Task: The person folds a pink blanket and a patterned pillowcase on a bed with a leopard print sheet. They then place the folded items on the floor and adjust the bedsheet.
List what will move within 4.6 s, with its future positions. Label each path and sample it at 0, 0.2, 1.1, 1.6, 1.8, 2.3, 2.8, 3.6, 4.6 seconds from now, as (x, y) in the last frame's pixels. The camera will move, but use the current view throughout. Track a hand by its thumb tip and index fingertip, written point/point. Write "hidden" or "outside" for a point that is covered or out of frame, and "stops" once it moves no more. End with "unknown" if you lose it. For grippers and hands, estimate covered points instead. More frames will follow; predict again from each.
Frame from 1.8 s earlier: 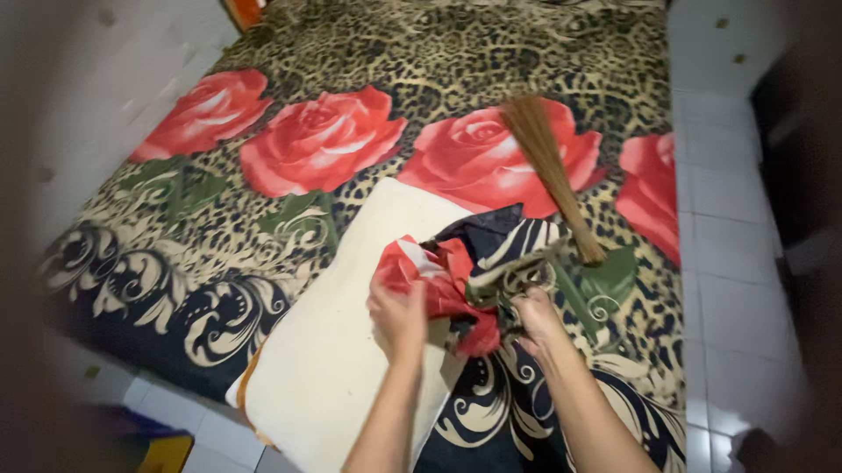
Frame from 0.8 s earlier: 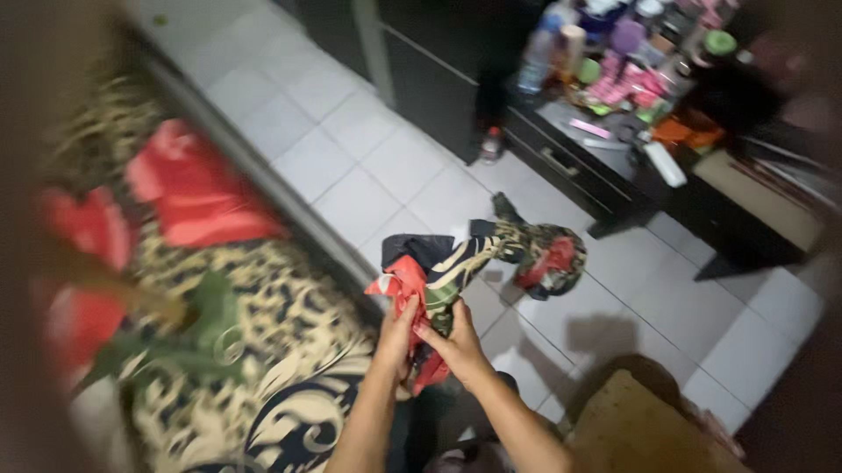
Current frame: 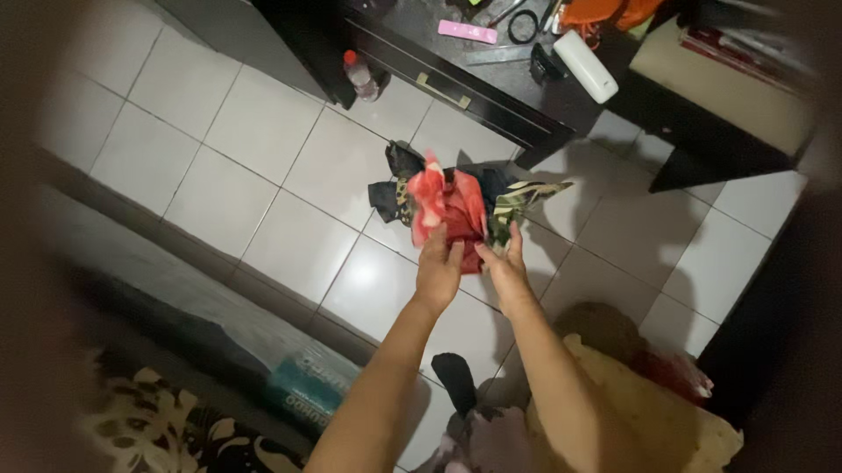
left hand: (459, 246)/(443, 227) (439, 261)/(423, 242) outside outside outside outside outside outside outside
right hand: (480, 249)/(510, 225) (459, 257)/(474, 234) outside outside outside outside outside outside outside

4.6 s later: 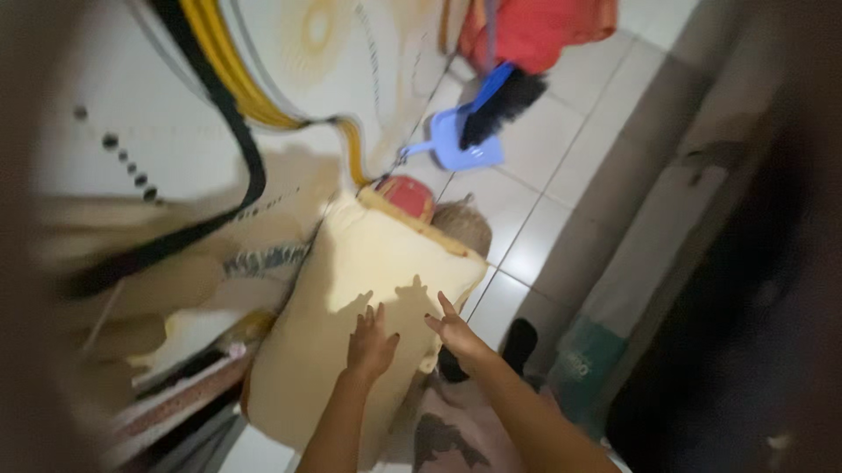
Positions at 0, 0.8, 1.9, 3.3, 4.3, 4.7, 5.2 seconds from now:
left hand: (397, 338)/(377, 304) (697, 178)/(695, 124) outside outside outside outside outside
right hand: (425, 315)/(441, 294) (714, 185)/(749, 164) outside outside outside outside outside

